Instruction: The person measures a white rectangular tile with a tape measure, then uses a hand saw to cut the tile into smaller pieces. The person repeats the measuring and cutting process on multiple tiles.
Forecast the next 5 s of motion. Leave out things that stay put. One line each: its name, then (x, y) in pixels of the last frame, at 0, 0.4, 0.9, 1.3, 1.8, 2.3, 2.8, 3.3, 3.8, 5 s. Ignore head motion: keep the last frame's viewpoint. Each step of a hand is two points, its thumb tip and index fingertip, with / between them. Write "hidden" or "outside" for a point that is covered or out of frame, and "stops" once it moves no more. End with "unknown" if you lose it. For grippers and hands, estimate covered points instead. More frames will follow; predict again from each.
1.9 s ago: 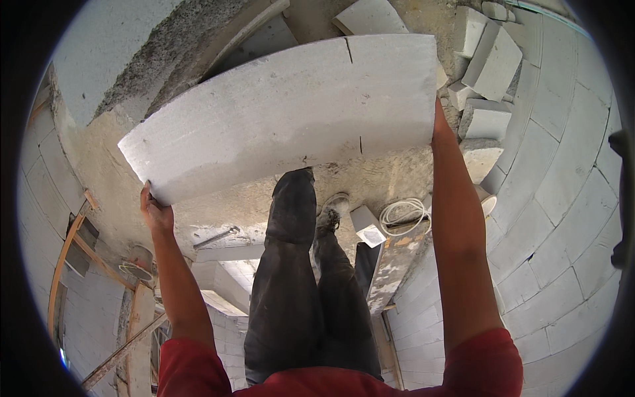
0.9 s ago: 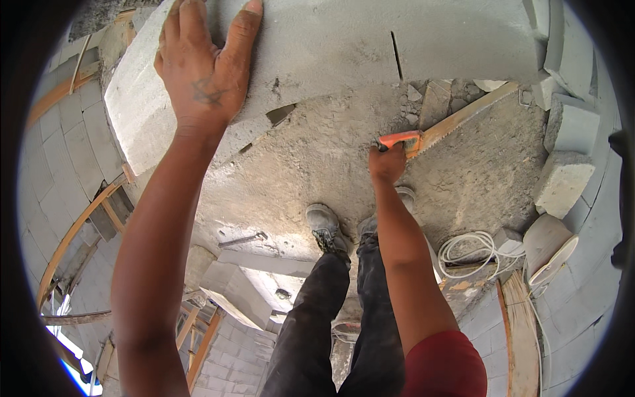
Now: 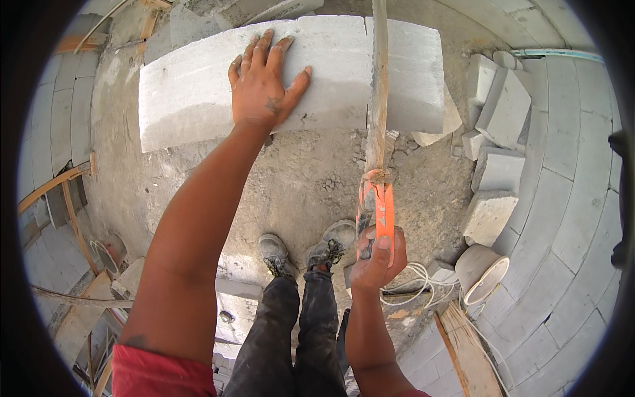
hand saw with orange handle: (377, 134) (373, 135) (368, 171) (364, 161) (368, 136) (375, 117) (380, 96) (372, 130) (374, 117) (368, 124)
left hand: (306, 71)/(287, 39) (307, 71)/(287, 37) (306, 71)/(286, 38) (350, 26)/(328, 12) (354, 29)/(329, 15) (349, 18)/(330, 11) (342, 19)/(328, 17) (344, 20)/(329, 14) (322, 57)/(310, 30) (337, 24)/(321, 21)
right hand: (389, 239)/(371, 232) (378, 232)/(368, 234) (368, 282)/(360, 277) (361, 288)/(371, 267) (374, 251)/(381, 228) (387, 220)/(392, 192) (400, 191)/(399, 165) (387, 232)/(391, 208) (383, 220)/(386, 199) (379, 245)/(382, 227)

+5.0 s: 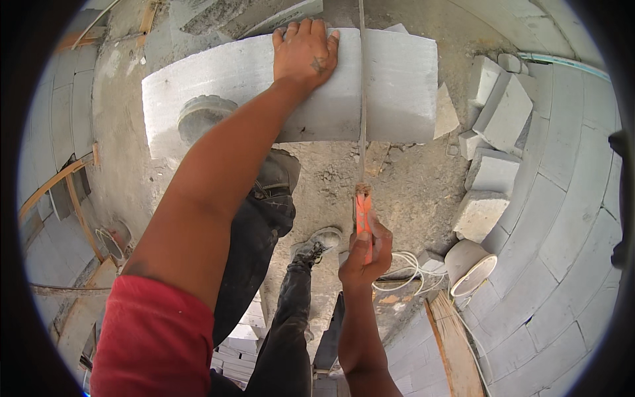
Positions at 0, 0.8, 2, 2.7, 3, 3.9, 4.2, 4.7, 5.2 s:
large white rectangular block: (293, 91) (295, 86) (293, 91) (292, 89) (292, 89) (294, 92) (292, 89) (287, 73) (286, 79)
hand saw with orange handle: (362, 134) (360, 137) (366, 142) (367, 172) (368, 138) (371, 166) (372, 152) (397, 162) (455, 198)
left hand: (335, 36)/(320, 29) (333, 34)/(318, 27) (333, 31)/(317, 29) (330, 29)/(314, 28) (331, 29)/(315, 27) (328, 27)/(313, 25) (329, 26)/(315, 24) (327, 25)/(305, 13) (152, 121)/(140, 122)
right hand: (365, 245)/(369, 229) (364, 252)/(368, 237) (376, 253)/(382, 234) (381, 259)/(387, 238) (383, 240)/(385, 220) (397, 255)/(400, 236) (387, 246)/(393, 226) (401, 288)/(407, 271) (455, 233)/(454, 226)

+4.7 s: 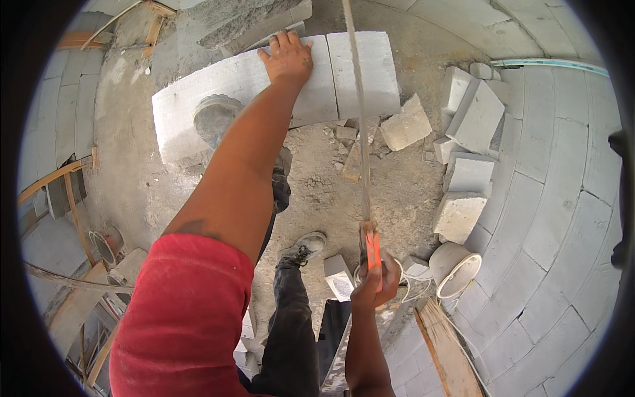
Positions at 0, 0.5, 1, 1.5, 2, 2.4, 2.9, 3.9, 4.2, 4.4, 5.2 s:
large white rectangular block: (276, 87) (274, 91) (285, 118) (285, 114) (289, 106) (289, 95) (288, 110) (291, 114) (292, 104) (291, 98) (290, 99)
hand saw with orange handle: (364, 154) (421, 185) (431, 55) (413, 46) (394, 39) (395, 34) (376, 35) (392, 61) (405, 72) (420, 92) (355, 150)
left hand: (307, 45)/(291, 36) (160, 119)/(148, 121) (157, 91)/(171, 111) (156, 105)/(168, 111) (112, 127)/(131, 118) (115, 129)/(132, 126) (132, 154)/(157, 156) (156, 135)/(169, 140) (169, 125)/(154, 130) (255, 101)/(236, 80) (314, 50)/(304, 45)
right hand: (375, 266)/(380, 251) (424, 217)/(423, 211) (433, 95)/(439, 81) (385, 57)/(379, 68) (430, 64)/(409, 71) (424, 62)/(401, 65) (413, 84)/(403, 96) (398, 118)/(392, 119) (403, 126)/(408, 119) (436, 136)/(447, 130) (369, 223)/(361, 224)

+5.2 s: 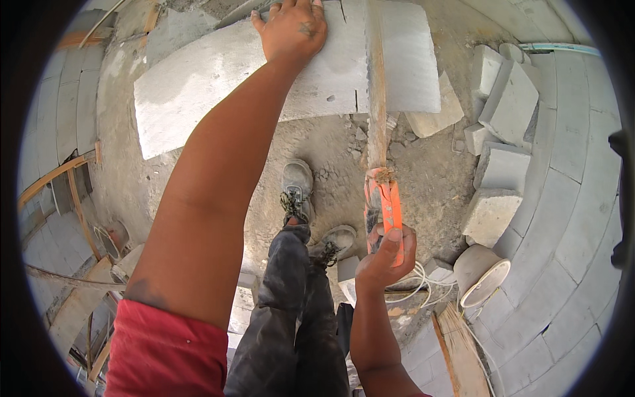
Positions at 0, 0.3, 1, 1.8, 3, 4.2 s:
hand saw with orange handle: (377, 129) (364, 133) (363, 136) (364, 102) (364, 115) (366, 123)
left hand: (317, 5)/(306, 3) (317, 7)/(307, 5) (322, 9)/(309, 7) (325, 10)/(309, 6) (321, 7)/(309, 4) (328, 13)/(316, 9)
right hand: (396, 232)/(383, 231) (376, 232)/(371, 234) (373, 270)/(387, 247) (384, 218)/(381, 197) (373, 245)/(373, 227) (377, 245)/(377, 227)

